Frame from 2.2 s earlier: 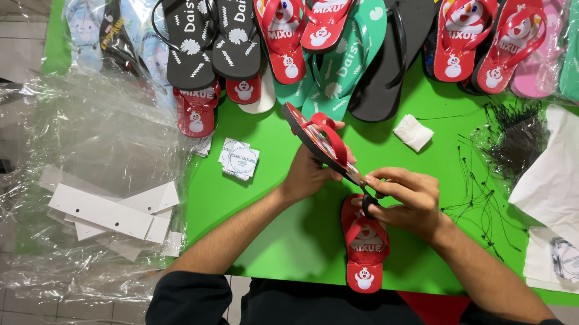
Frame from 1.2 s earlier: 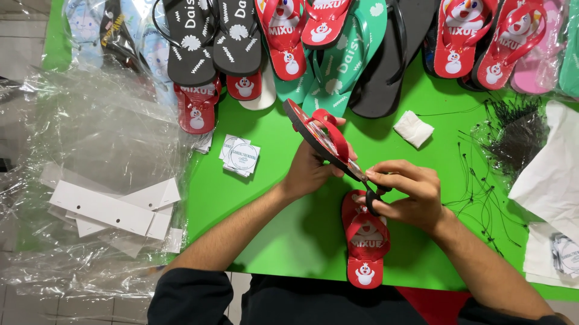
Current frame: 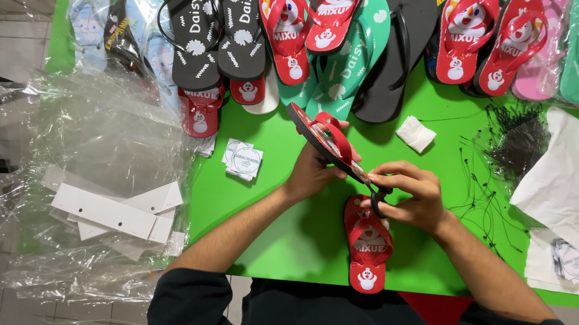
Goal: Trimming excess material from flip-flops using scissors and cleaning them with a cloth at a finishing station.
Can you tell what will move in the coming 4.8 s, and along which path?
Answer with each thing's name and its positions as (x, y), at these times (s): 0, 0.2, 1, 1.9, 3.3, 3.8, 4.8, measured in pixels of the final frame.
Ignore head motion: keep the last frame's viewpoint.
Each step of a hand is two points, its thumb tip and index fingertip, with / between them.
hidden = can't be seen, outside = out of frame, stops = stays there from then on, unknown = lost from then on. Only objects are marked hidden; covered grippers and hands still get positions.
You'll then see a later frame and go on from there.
black-handled scissors: (373, 190) (373, 190) (370, 188) (375, 188) (374, 186) (378, 183) (380, 176)
left hand: (349, 174)/(346, 125) (349, 173)/(345, 124) (349, 175)/(345, 124) (352, 173)/(335, 132) (350, 169)/(341, 125) (346, 168)/(338, 124) (341, 166)/(331, 120)
right hand: (369, 195)/(369, 180) (370, 194)/(369, 179) (369, 190)/(369, 178) (375, 189)/(373, 180) (377, 187)/(374, 177) (381, 187)/(379, 173) (379, 177)/(380, 165)

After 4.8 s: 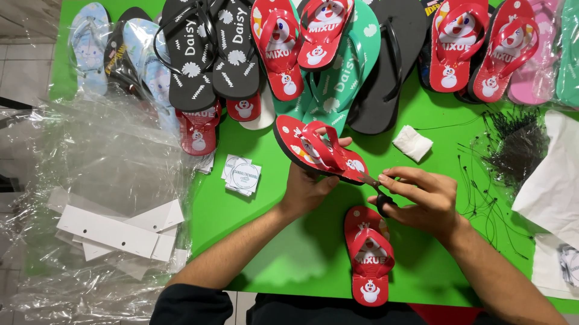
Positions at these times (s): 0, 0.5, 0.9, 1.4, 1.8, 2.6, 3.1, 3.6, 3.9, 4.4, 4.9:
red Mixue flip-flop: (322, 151) (324, 148) (323, 148) (322, 150) (321, 151) (323, 151) (323, 152) (324, 153) (330, 161) (331, 167) (328, 168)
black-handled scissors: (378, 189) (376, 187) (375, 184) (377, 184) (378, 183) (377, 183) (378, 185) (386, 183) (389, 184) (384, 195) (379, 199)
left hand: (339, 180)/(328, 134) (342, 176)/(324, 131) (343, 175)/(322, 132) (342, 174)/(322, 134) (342, 175)/(320, 138) (345, 179)/(321, 141) (345, 178)/(321, 140) (346, 178)/(332, 141) (355, 191)/(344, 146) (361, 205)/(364, 157) (351, 204)/(357, 156)
right hand: (378, 189)/(378, 179) (383, 192)/(378, 177) (386, 189)/(378, 176) (386, 188)/(379, 177) (387, 185)/(380, 177) (388, 185)/(381, 177) (385, 185)/(378, 174) (383, 181)/(385, 174) (374, 184)/(385, 172) (364, 196)/(375, 179) (366, 197)/(372, 187)

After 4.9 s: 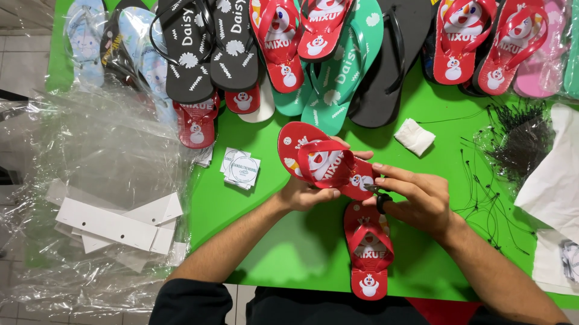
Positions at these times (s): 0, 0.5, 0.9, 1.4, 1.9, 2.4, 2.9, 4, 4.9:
red Mixue flip-flop: (327, 162) (334, 162) (336, 160) (340, 154) (340, 153) (334, 148) (323, 153) (323, 146) (323, 144)
black-handled scissors: (379, 194) (395, 195) (391, 207) (386, 206) (379, 208) (375, 196) (372, 189) stops
left hand: (350, 198)/(357, 150) (338, 196)/(357, 156) (329, 189)/(344, 167) (326, 181)/(341, 151) (323, 177)/(339, 135) (329, 178)/(338, 150) (335, 173)/(334, 159) (347, 174)/(340, 160) (343, 173)/(340, 155)
right hand: (366, 191)/(372, 182) (374, 208)/(386, 186) (369, 219)/(383, 199) (364, 218)/(380, 196) (365, 214)/(376, 196) (361, 204)/(370, 188) (371, 193)/(371, 181) (377, 187)/(376, 176) (374, 187)/(373, 178)

